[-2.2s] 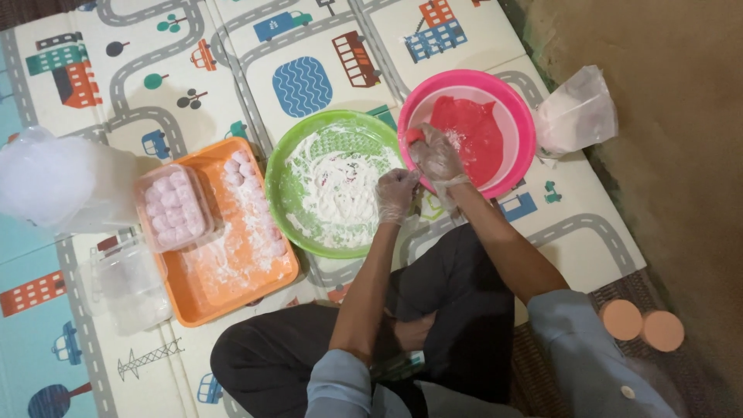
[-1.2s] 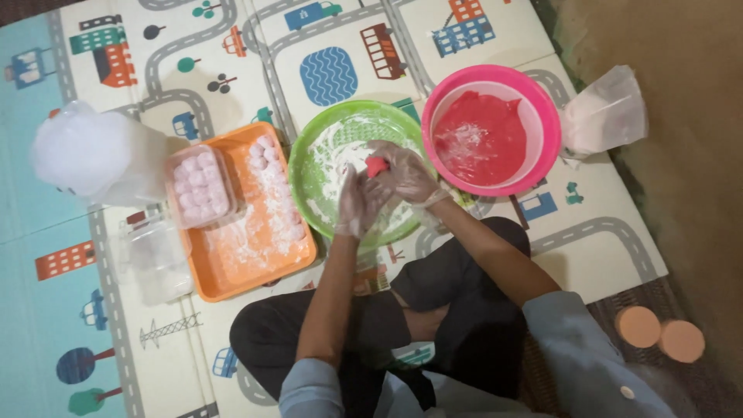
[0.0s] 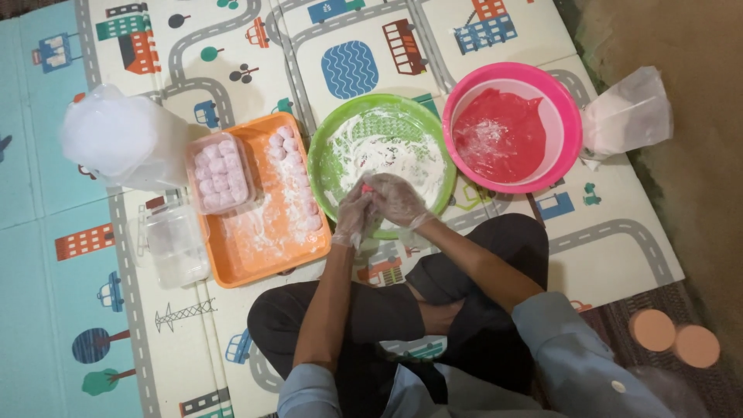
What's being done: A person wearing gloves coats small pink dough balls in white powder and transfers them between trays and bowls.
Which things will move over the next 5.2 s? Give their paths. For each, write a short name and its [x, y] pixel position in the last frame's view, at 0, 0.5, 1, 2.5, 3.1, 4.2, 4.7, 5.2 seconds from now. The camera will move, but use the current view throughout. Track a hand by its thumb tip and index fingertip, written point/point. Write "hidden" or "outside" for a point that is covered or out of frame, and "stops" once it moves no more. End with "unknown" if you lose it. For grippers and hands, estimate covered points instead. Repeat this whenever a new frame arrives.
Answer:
left hand: [378, 193]/[373, 172] [382, 189]/[384, 185] [374, 190]/[381, 185] [367, 184]/[358, 176] [363, 177]/[372, 170] [369, 188]/[367, 175] [377, 187]/[377, 174] [366, 183]/[366, 191]
right hand: [366, 198]/[360, 184] [376, 204]/[374, 191] [374, 190]/[359, 169] [370, 188]/[378, 175] [366, 204]/[369, 190] [370, 193]/[377, 169] [374, 187]/[374, 184] [368, 203]/[366, 192]

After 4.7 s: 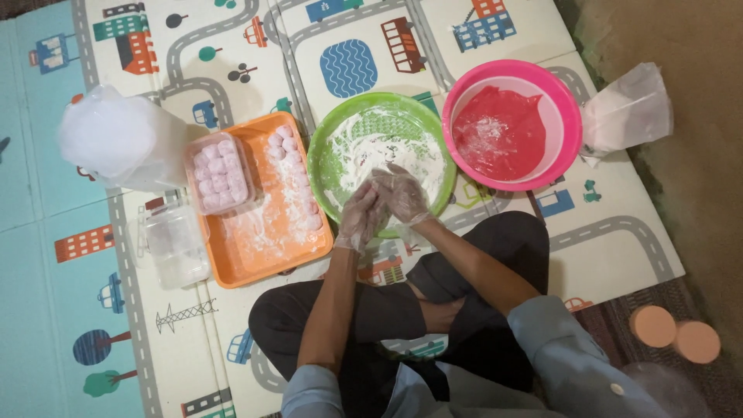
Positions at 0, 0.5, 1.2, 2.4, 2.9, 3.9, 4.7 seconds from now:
pink dough ball: [377, 192] [373, 195] [392, 180] [404, 194] [392, 178] [385, 178] [384, 180]
left hand: [377, 187]/[376, 174] [366, 183]/[366, 191] [368, 184]/[367, 177] [357, 186]/[358, 178] stops
right hand: [373, 187]/[373, 183] [368, 202]/[366, 192] [381, 192]/[390, 186] [409, 204]/[406, 194] [391, 188]/[392, 175] [377, 187]/[385, 179] [379, 192]/[383, 186]

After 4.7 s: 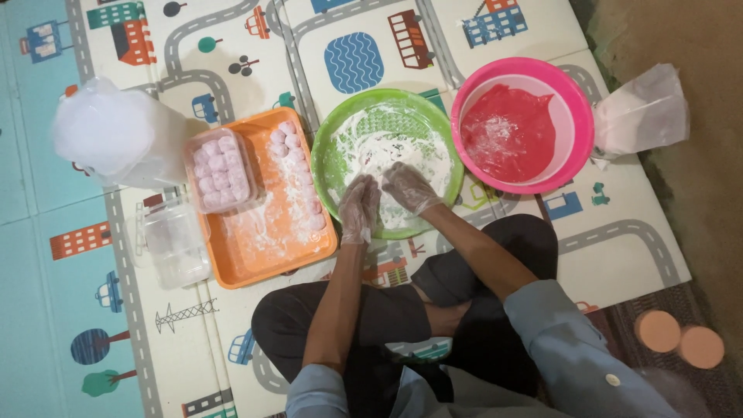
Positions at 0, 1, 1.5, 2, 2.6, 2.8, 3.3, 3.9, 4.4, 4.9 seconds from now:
pink dough ball: [388, 178] [387, 174] [375, 184] [320, 172] [284, 159] [287, 152] stops
pink dough ball: hidden hidden hidden hidden hidden hidden hidden [467, 129] [462, 117] [465, 104]
left hand: [362, 186]/[362, 177] [360, 183]/[361, 174] [374, 187]/[372, 178] [336, 169]/[338, 168] [290, 156]/[286, 150] [297, 142]/[297, 129] [453, 154]/[448, 132] [490, 168]/[469, 138] [491, 167]/[474, 136] [482, 165]/[470, 146]
right hand: [382, 189]/[386, 183] [383, 186]/[386, 179] [370, 189]/[369, 180] [377, 168]/[376, 163] [425, 138]/[421, 140] [470, 111]/[466, 109] [470, 147]/[462, 114] [460, 137]/[457, 123] [460, 126]/[461, 123] [462, 113]/[454, 106]

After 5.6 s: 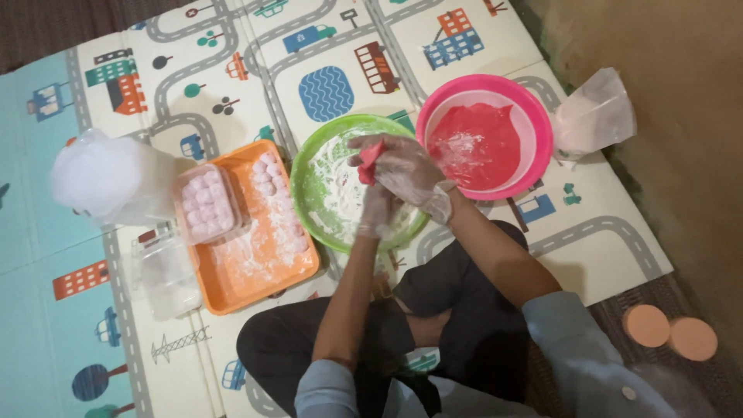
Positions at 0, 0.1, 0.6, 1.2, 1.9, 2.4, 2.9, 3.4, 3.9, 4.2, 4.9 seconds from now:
pink dough ball: [369, 161] [362, 174] [349, 206] [360, 205] [358, 210] [360, 208] [362, 208] [359, 205] [355, 207] [356, 200] [361, 190]
left hand: [389, 164]/[401, 162] [350, 169]/[370, 163] [345, 208]/[342, 191] [358, 212]/[359, 197] [350, 199]/[358, 197] [356, 207]/[352, 204] [356, 205]/[354, 208] [357, 204]/[360, 196] [348, 206]/[352, 201] [353, 203]/[353, 192] [341, 202]/[342, 196]
right hand: [368, 155]/[363, 154] [364, 172]/[359, 171] [350, 231]/[340, 205] [361, 212]/[362, 199] [351, 214]/[348, 208] [358, 208]/[355, 208] [362, 202]/[362, 199] [359, 212]/[357, 207] [354, 217]/[350, 205] [350, 211]/[352, 196] [379, 181]/[379, 172]

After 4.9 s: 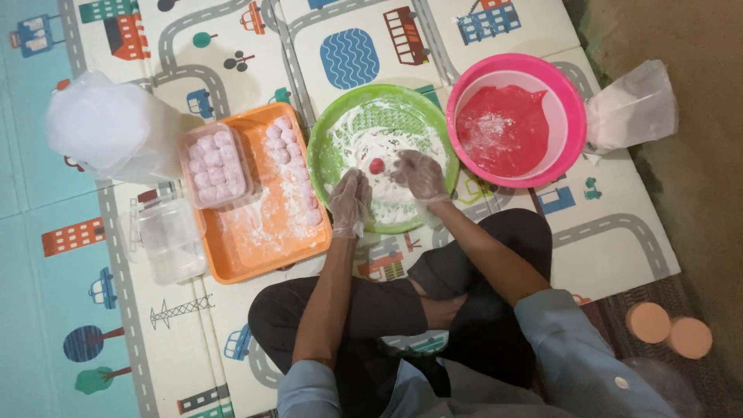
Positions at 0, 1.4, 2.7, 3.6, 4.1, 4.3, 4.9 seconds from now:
pink dough ball: [376, 166] [395, 164] [382, 174] [385, 180] stops
right hand: [397, 158]/[398, 148] [391, 169]/[392, 160] [376, 192]/[368, 172] [378, 186]/[388, 182] [382, 188]/[383, 175] [386, 182]/[385, 171] [386, 183]/[388, 173]

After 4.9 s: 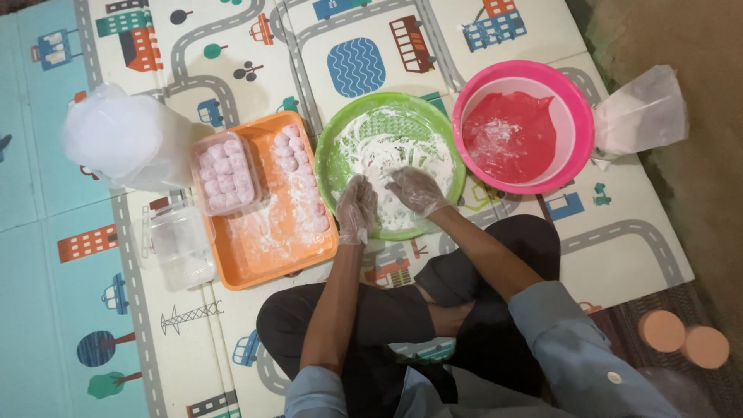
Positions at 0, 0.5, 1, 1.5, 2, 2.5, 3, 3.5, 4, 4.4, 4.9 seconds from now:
pink dough ball: [391, 180] [391, 179] [375, 182] [342, 179] [293, 180] stops
pink dough piece: hidden hidden hidden hidden hidden hidden hidden hidden [464, 140] [463, 132] [453, 120]
left hand: [354, 183]/[359, 179] [351, 181]/[358, 177] [375, 169]/[381, 164] [355, 170]/[348, 164] [299, 181]/[310, 190] [307, 165]/[309, 169] [449, 175]/[445, 149] [478, 180]/[459, 141] [474, 177]/[455, 141] [475, 179]/[456, 142] [483, 173]/[471, 146]
right hand: [389, 186]/[391, 176] [387, 189]/[392, 183] [368, 190]/[368, 179] [373, 174]/[371, 167] [391, 159]/[389, 155] [440, 134]/[437, 129] [474, 154]/[468, 137] [467, 161]/[463, 141] [462, 151]/[462, 135] [462, 144]/[463, 141] [456, 125]/[446, 117]

